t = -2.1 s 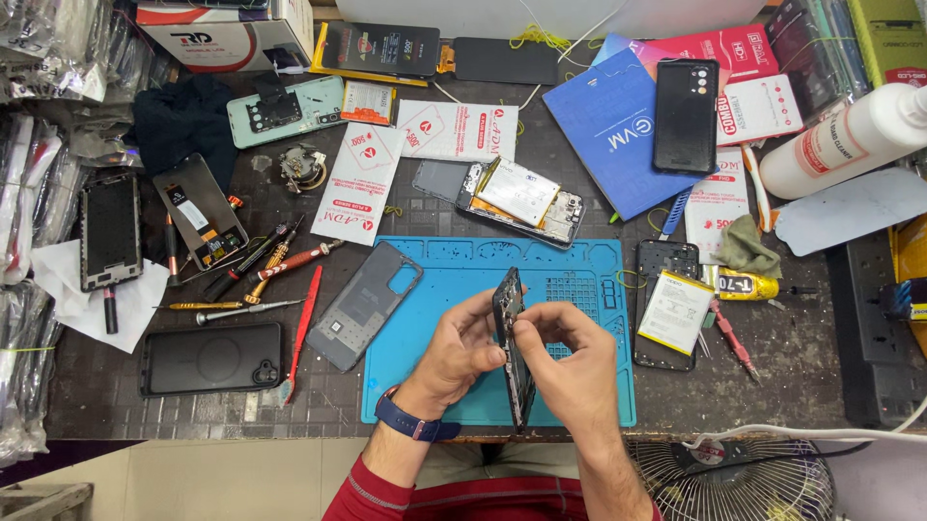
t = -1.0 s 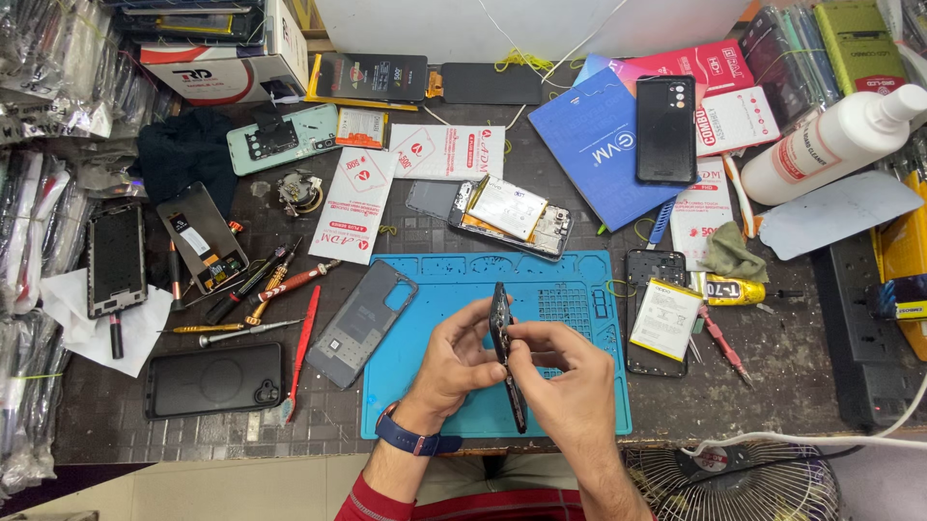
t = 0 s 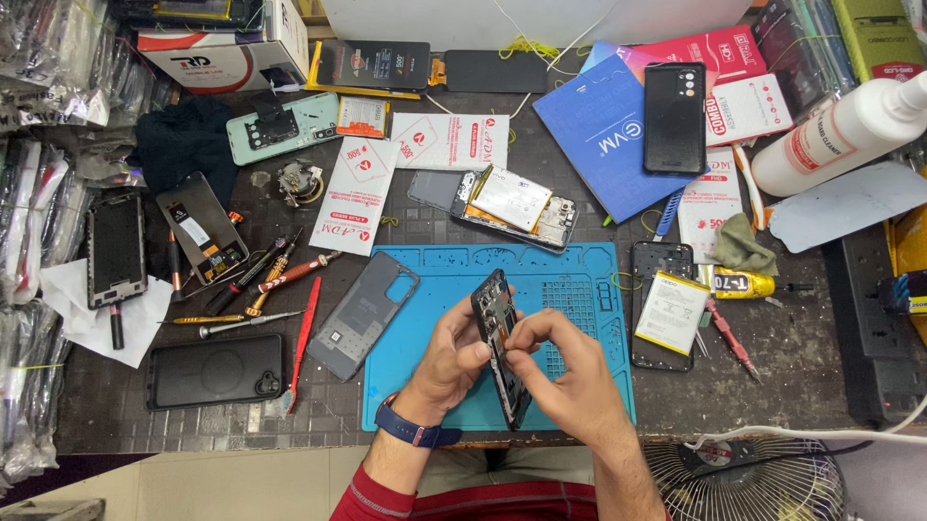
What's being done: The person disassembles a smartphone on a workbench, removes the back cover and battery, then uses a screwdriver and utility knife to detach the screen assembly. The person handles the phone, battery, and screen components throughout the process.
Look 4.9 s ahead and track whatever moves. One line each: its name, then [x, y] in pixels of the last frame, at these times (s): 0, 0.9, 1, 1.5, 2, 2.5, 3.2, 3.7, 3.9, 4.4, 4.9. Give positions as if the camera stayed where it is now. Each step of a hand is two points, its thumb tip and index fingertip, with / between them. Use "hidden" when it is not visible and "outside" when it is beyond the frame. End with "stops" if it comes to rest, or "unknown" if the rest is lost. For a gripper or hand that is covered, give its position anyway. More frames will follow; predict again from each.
left hand: [486, 347]/[508, 292] [465, 327]/[493, 286] [459, 320]/[494, 288] [474, 314]/[527, 320] [471, 311]/[532, 324] [464, 307]/[512, 298] [497, 323]/[504, 292] [498, 326]/[505, 293] [500, 326]/[505, 291] [503, 337]/[501, 287] [516, 370]/[502, 291]
right hand: [515, 355]/[519, 342] [499, 428]/[504, 354] [504, 430]/[509, 350] [499, 357]/[510, 360] [503, 350]/[506, 357] [485, 418]/[494, 360] [517, 396]/[522, 367] [517, 396]/[524, 367] [520, 394]/[526, 367] stops

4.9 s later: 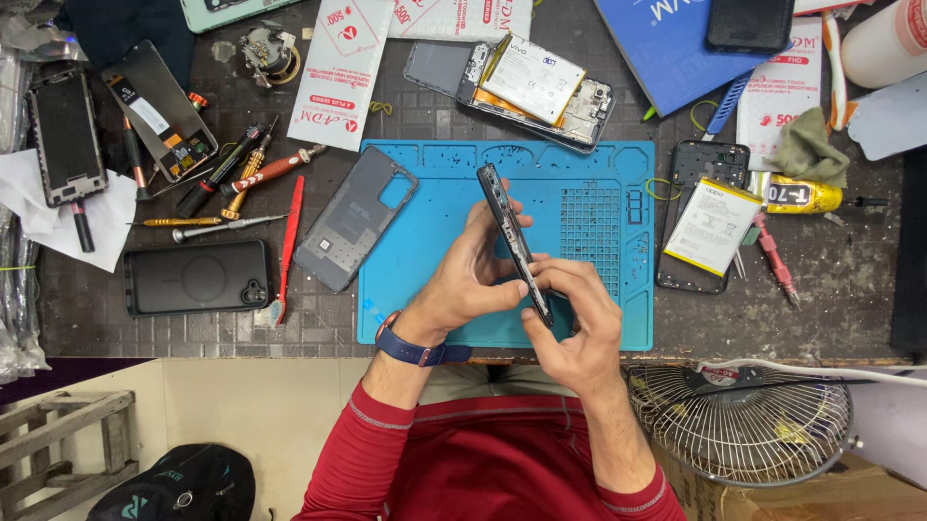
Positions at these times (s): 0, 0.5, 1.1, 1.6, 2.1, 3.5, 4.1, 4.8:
blue utility knife: [726, 106] [726, 106] [726, 106] [726, 106] [726, 106] [726, 106] [790, 54] [872, 62]
left hand: [526, 287]/[517, 192] [523, 290]/[505, 185] [519, 288]/[501, 185] [522, 298]/[507, 189] [528, 293]/[525, 183] [516, 283]/[527, 197] [514, 273]/[515, 191] [512, 270]/[508, 192]
right hand: [527, 308]/[535, 281] [523, 309]/[533, 280] [525, 308]/[533, 281] [519, 305]/[530, 284] [631, 284]/[650, 269] [775, 111]/[796, 119] [754, 95]/[800, 88] [792, 83]/[829, 63]

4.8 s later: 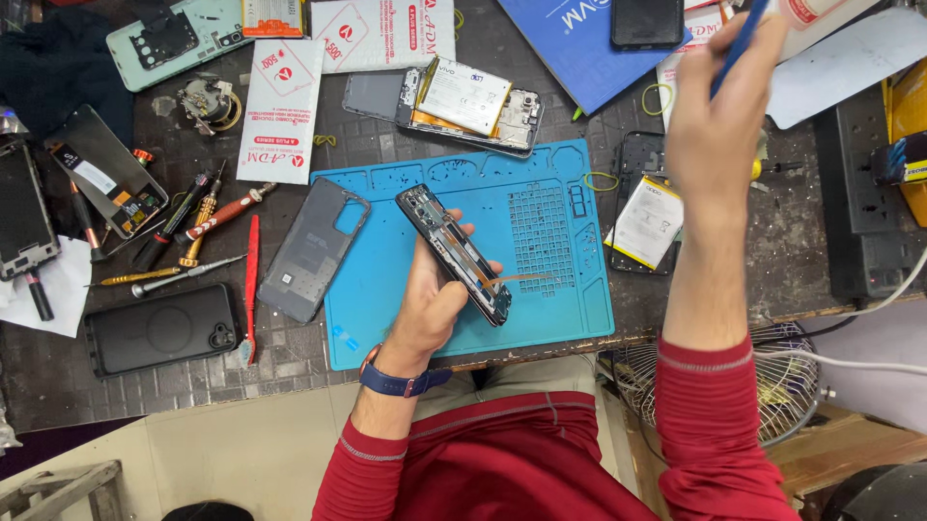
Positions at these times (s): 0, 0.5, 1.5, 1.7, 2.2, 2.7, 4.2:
opened smartphone frame: [453, 255] [450, 245] [457, 246] [456, 246] [454, 245] [460, 244] [552, 228]
phone screen panel with orange flex cable: hidden hidden hidden hidden [431, 236] [434, 233] [450, 240]
blue utility knife: [739, 43] [512, 309] [503, 308] [500, 308] [505, 302] [509, 291] [608, 277]
left hand: [461, 283]/[446, 209] [469, 278]/[445, 209] [511, 290]/[421, 184] [499, 288]/[417, 191] [449, 253]/[399, 183] [437, 245]/[399, 176] [440, 246]/[445, 192]
right hand: [679, 71]/[707, 49] [510, 322]/[509, 290] [510, 311]/[517, 295] [509, 313]/[515, 296] [513, 305]/[520, 292] [501, 297]/[518, 281] [588, 293]/[574, 279]

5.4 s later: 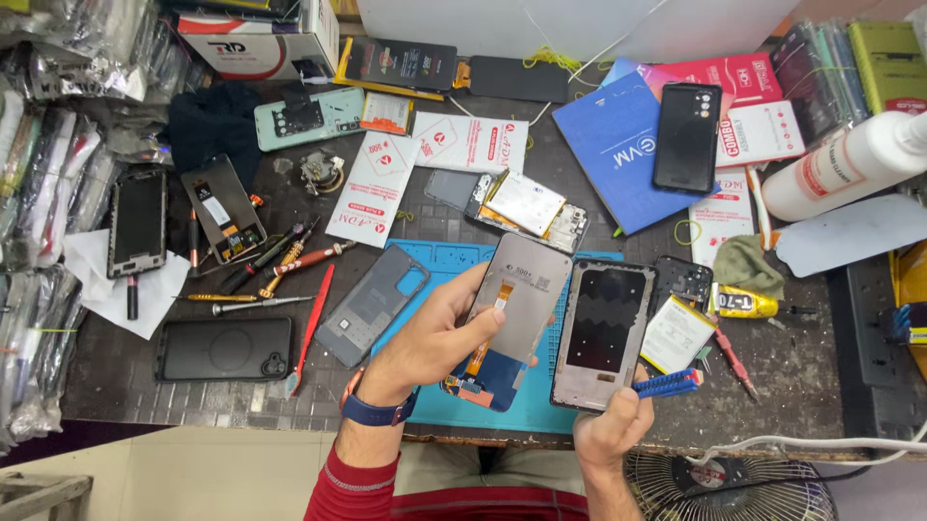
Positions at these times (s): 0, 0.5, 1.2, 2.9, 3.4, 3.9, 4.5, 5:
opened smartphone frame: [603, 334] [611, 338] [604, 329] [600, 321] [602, 352] [587, 373] [573, 326] [534, 320]
phone screen panel with orange flex cable: [507, 321] [480, 318] [453, 262] hidden hidden hidden hidden hidden
blue utility knife: [666, 385] [679, 396] [676, 396] [692, 389] [687, 386] [680, 375] [657, 371] [738, 368]
left hand: [503, 313]/[526, 279] [477, 302]/[499, 269] [439, 246]/[452, 220] unknown
right hand: [627, 389]/[607, 354] [632, 391]/[616, 355] [626, 382]/[615, 349] [623, 376]/[611, 342] [625, 375]/[614, 344] [623, 378]/[605, 364] [617, 379]/[590, 360] [703, 384]/[694, 374]

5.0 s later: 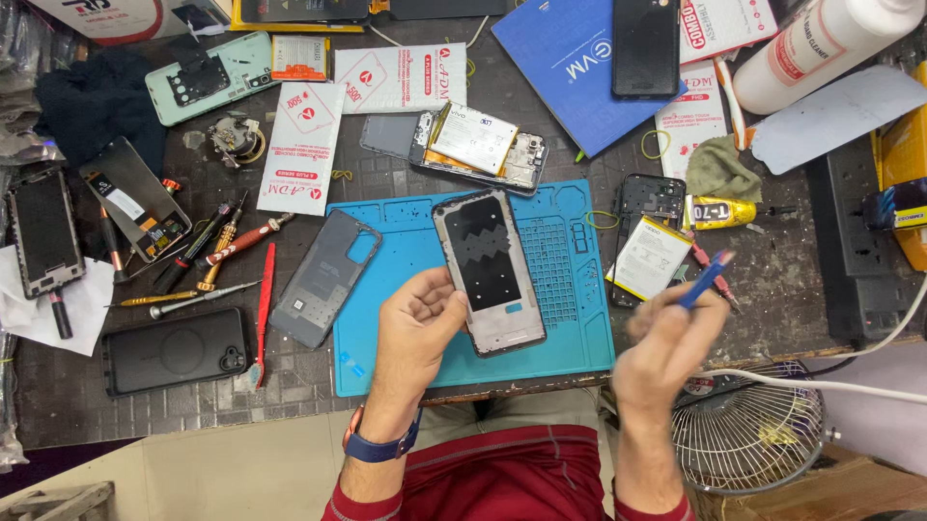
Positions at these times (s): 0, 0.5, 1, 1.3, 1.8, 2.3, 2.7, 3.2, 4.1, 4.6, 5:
opened smartphone frame: [488, 272] [466, 271] [468, 270] [470, 270] [479, 284] [480, 282] [473, 286] [473, 284] [470, 287] [453, 285] [457, 305]
blue utility knife: [701, 284] [743, 245] [724, 262] stops
metal tweezers: [680, 278] [680, 278] [680, 278] [680, 278] [680, 278] [680, 278] [680, 278] [693, 263] [765, 283] [616, 309] [560, 291]
left hand: [462, 294]/[467, 273] [440, 292]/[445, 271] [445, 292]/[449, 271] [450, 296]/[451, 276] [467, 310]/[461, 288] [467, 305]/[461, 284] [454, 296]/[451, 280] [452, 293]/[451, 278] [451, 291]/[453, 280] [435, 291]/[430, 278] [449, 294]/[441, 303]
right hand: [673, 307]/[664, 297] [752, 269]/[772, 253] [536, 331]/[541, 318] [530, 328]/[533, 314] [513, 328]/[521, 328] [515, 327]/[524, 326] [683, 294]/[692, 289] [707, 274]/[713, 279] [802, 328]/[802, 333] [577, 349]/[588, 321] [553, 323]/[543, 314]

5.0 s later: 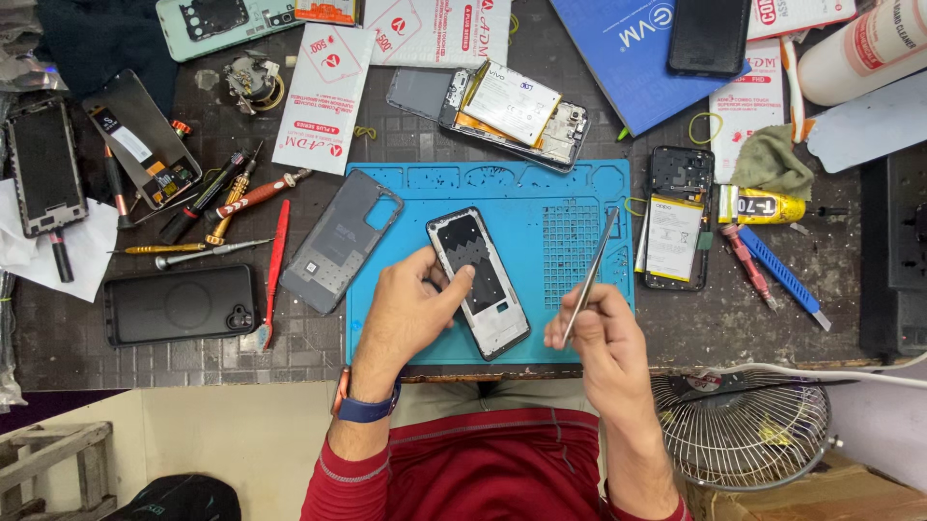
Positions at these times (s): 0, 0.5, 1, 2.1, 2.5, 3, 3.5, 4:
metal tweezers: [588, 278] [561, 350] [559, 367] [534, 374] [532, 365] [526, 351] [527, 351] [535, 351]
right hand: [579, 313]/[569, 302] [535, 332]/[547, 321] [527, 347]/[542, 339] [514, 344]/[521, 339] [512, 336]/[521, 333] [511, 327]/[516, 323] [509, 324]/[516, 322] [511, 324]/[523, 325]

